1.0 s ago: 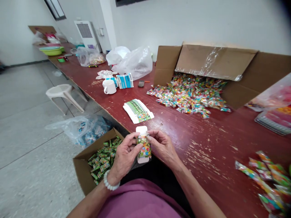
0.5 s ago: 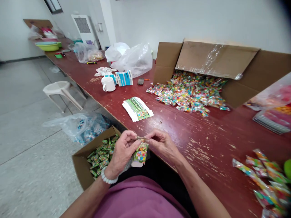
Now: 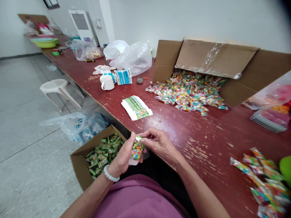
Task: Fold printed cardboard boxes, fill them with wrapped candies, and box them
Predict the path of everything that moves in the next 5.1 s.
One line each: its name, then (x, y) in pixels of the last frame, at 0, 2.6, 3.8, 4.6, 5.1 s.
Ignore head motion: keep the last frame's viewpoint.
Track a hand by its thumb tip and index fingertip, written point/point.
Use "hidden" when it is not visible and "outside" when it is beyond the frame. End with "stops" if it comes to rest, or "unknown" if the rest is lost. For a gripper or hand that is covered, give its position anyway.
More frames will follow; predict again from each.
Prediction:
small green printed candy box: (137, 150) (132, 158) (147, 160) stops
bunch of wrapped candies: hidden (181, 122) (187, 122) stops
left hand: (136, 133)/(146, 142) (136, 156)/(139, 149) (149, 146)/(155, 146) (146, 141)/(153, 144) (147, 141)/(154, 149)
right hand: (141, 139)/(140, 141) (186, 115)/(180, 116) (153, 152)/(151, 145) (152, 153)/(150, 153) (148, 148)/(148, 148)

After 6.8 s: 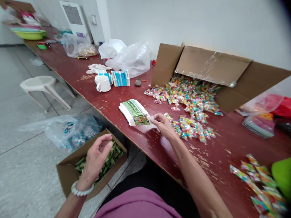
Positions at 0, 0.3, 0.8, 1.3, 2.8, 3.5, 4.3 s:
small green printed candy box: (141, 120) (140, 160) (145, 167) (147, 164) (145, 172) (139, 172) (141, 169)
left hand: (113, 142)/(111, 136) (140, 161)/(149, 155) (158, 178)/(156, 176) (149, 163)/(137, 145) (143, 153)/(154, 154) (141, 154)/(147, 148) (144, 155)/(149, 148)
right hand: (150, 118)/(153, 121) (149, 141)/(149, 143) (153, 157)/(147, 144) (151, 152)/(151, 147) (150, 156)/(148, 157) (146, 156)/(149, 160) (147, 159)/(145, 162)

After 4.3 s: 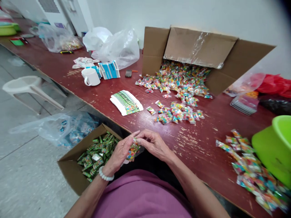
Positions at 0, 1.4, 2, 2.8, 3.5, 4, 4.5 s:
small green printed candy box: (132, 151) (122, 156) (131, 157) (130, 162) (130, 161) (128, 159) (121, 155)
left hand: (135, 138)/(140, 133) (123, 161)/(116, 155) (137, 164)/(138, 151) (131, 146)/(140, 145) (127, 140)/(142, 142) (129, 141)/(135, 138) (123, 149)/(124, 142)
right hand: (136, 140)/(136, 144) (136, 148)/(134, 148) (139, 142)/(137, 138) (135, 153)/(133, 144) (133, 149)/(130, 150) (125, 178)/(128, 144) (118, 166)/(121, 139)

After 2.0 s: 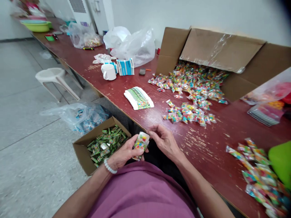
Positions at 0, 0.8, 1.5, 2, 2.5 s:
small green printed candy box: (140, 145) (140, 148) (140, 148) (138, 147) (132, 142)
left hand: (146, 152)/(147, 141) (143, 135)/(149, 137) (139, 129)/(152, 134) (140, 132)/(145, 130) (134, 137)/(135, 132)
right hand: (150, 133)/(148, 129) (147, 140)/(144, 134) (144, 138)/(141, 139) (135, 162)/(139, 134) (128, 152)/(132, 128)

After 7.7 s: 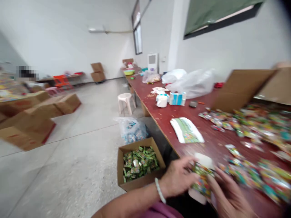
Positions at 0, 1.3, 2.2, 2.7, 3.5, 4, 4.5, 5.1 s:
small green printed candy box: (202, 179) (199, 187) (200, 186) (197, 192) (191, 186) (193, 185) (197, 187) (195, 184)
colorful wrapped candy: hidden hidden hidden (245, 172) (201, 182) (205, 182) hidden hidden
left hand: (201, 180)/(201, 163) (204, 169)/(209, 189) (208, 175)/(213, 175) (204, 190)/(204, 189) (196, 193)/(195, 185) (198, 175)/(201, 181) (201, 170)/(206, 178) (197, 167)/(206, 176)

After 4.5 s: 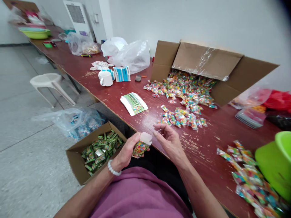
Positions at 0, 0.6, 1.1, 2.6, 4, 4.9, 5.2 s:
small green printed candy box: (138, 108) (138, 108) (138, 108) (138, 108) (148, 140) (150, 137) (148, 137)
left hand: (142, 134)/(147, 137) (140, 133)/(147, 135) (140, 130)/(150, 135) (106, 143)/(106, 142) (152, 146)/(153, 143) (153, 143)/(150, 133) (151, 141)/(145, 124)
right hand: (152, 133)/(153, 128) (147, 136)/(146, 132) (147, 137)/(144, 137) (147, 141)/(150, 126) (152, 131)/(151, 128) (154, 133)/(152, 132) (153, 134)/(154, 126)

